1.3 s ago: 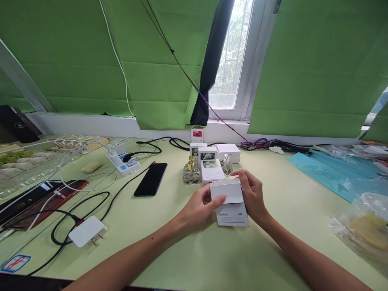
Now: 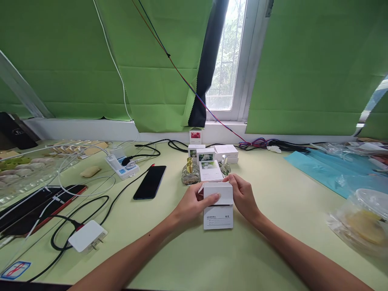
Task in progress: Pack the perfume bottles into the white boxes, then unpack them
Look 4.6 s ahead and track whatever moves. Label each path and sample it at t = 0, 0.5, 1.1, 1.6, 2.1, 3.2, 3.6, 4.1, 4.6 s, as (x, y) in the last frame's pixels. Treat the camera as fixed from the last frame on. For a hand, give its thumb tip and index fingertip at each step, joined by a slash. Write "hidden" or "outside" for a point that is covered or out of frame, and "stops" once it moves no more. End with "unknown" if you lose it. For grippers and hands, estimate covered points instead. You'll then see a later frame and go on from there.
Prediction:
white perfume box with yellow flower picture: (218, 207) (219, 208) (220, 214) (222, 221) (224, 231) (222, 241) (222, 245) (212, 217) (211, 213)
round glass perfume bottle with gold cap: (190, 176) (190, 176) (190, 176) (190, 176) (189, 178) (193, 193) (214, 193) (234, 194) (232, 194)
left hand: (221, 195)/(222, 188) (221, 197)/(213, 197) (223, 201)/(213, 201) (225, 204)/(216, 208) (228, 211)/(217, 213) unknown
right hand: (229, 174)/(225, 188) (229, 173)/(228, 187) (238, 159)/(234, 171) (200, 164)/(193, 161) (190, 170)/(187, 173) (199, 186)/(204, 193) (217, 186)/(221, 194) (231, 184)/(235, 189) (226, 186)/(229, 184)

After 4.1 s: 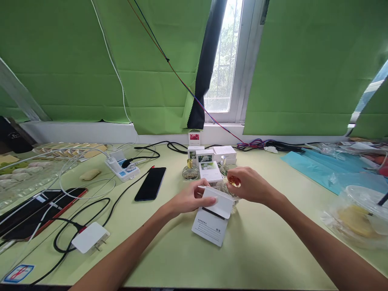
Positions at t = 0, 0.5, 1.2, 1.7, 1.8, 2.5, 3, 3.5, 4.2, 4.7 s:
round glass perfume bottle with gold cap: (233, 193) (231, 193) (232, 195) (232, 197) (232, 197) (232, 196) (237, 189) stops
left hand: (219, 200)/(209, 195) (214, 191)/(207, 185) (209, 181)/(208, 185) (211, 188)/(211, 191) (217, 196)/(213, 189) (220, 212)/(215, 189) (220, 227)/(224, 206) (221, 224)/(229, 204) (218, 233)/(228, 205) (219, 236)/(229, 204)
right hand: (230, 184)/(234, 188) (226, 186)/(228, 184) (227, 187)/(224, 187) (227, 189)/(228, 193) (227, 189)/(229, 194) (228, 187)/(232, 192) (232, 180)/(241, 186) (232, 181)/(244, 186) (233, 186)/(235, 181) (236, 182)/(237, 173)

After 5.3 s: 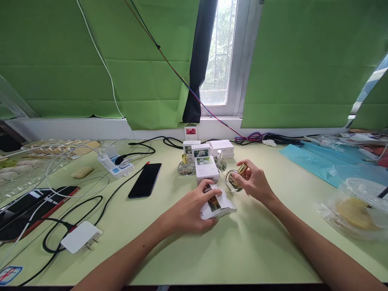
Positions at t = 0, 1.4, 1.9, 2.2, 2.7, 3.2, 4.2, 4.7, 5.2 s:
round glass perfume bottle with gold cap: (235, 180) (232, 183) (231, 185) (230, 185) stops
left hand: (215, 222)/(224, 197) (220, 216)/(222, 190) stops
right hand: (233, 173)/(237, 169) (231, 173)/(237, 174) (230, 173)/(234, 176) (231, 172)/(234, 177) (237, 166)/(232, 178) stops

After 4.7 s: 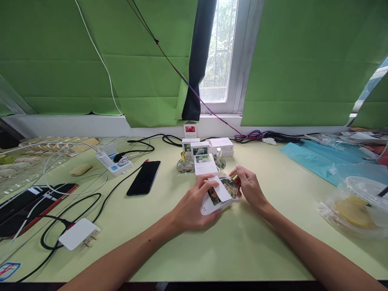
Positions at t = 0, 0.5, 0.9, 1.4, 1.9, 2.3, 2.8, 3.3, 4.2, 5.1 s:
right hand: (236, 164)/(232, 178) (235, 165)/(232, 178) (235, 165)/(232, 178) (234, 166)/(230, 179) (232, 168)/(229, 181) (229, 170)/(227, 183) (226, 172)/(227, 184) (225, 175)/(226, 186) (223, 177)/(226, 188) (221, 179)/(227, 192)

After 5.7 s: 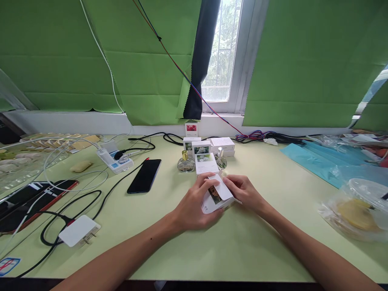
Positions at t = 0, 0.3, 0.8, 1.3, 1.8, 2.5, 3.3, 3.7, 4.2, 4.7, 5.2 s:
right hand: (222, 178)/(226, 192) (223, 178)/(229, 191) (224, 177)/(229, 191) (223, 179)/(228, 192) (223, 179)/(228, 192) (222, 181)/(226, 193) (223, 177)/(220, 181) (224, 173)/(223, 177) (222, 176)/(221, 180) (225, 180)/(224, 177) (231, 176)/(229, 170)

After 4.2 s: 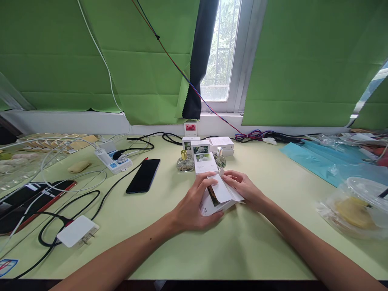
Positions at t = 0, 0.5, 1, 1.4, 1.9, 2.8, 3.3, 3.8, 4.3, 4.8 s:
left hand: (220, 214)/(219, 184) (221, 216)/(220, 184) (222, 212)/(218, 179) (218, 204)/(215, 177) (213, 195)/(211, 174) (212, 193)/(211, 177) (215, 195)/(212, 176) (215, 196)/(213, 177) (214, 196)/(215, 178) (215, 196)/(213, 172)
right hand: (221, 175)/(220, 179) (224, 180)/(223, 177) (230, 176)/(228, 170) (233, 175)/(226, 169) (230, 176)/(221, 169) (231, 177)/(222, 166) (228, 174)/(219, 169) (227, 174)/(218, 168) (225, 174)/(217, 169) (221, 177)/(216, 170)

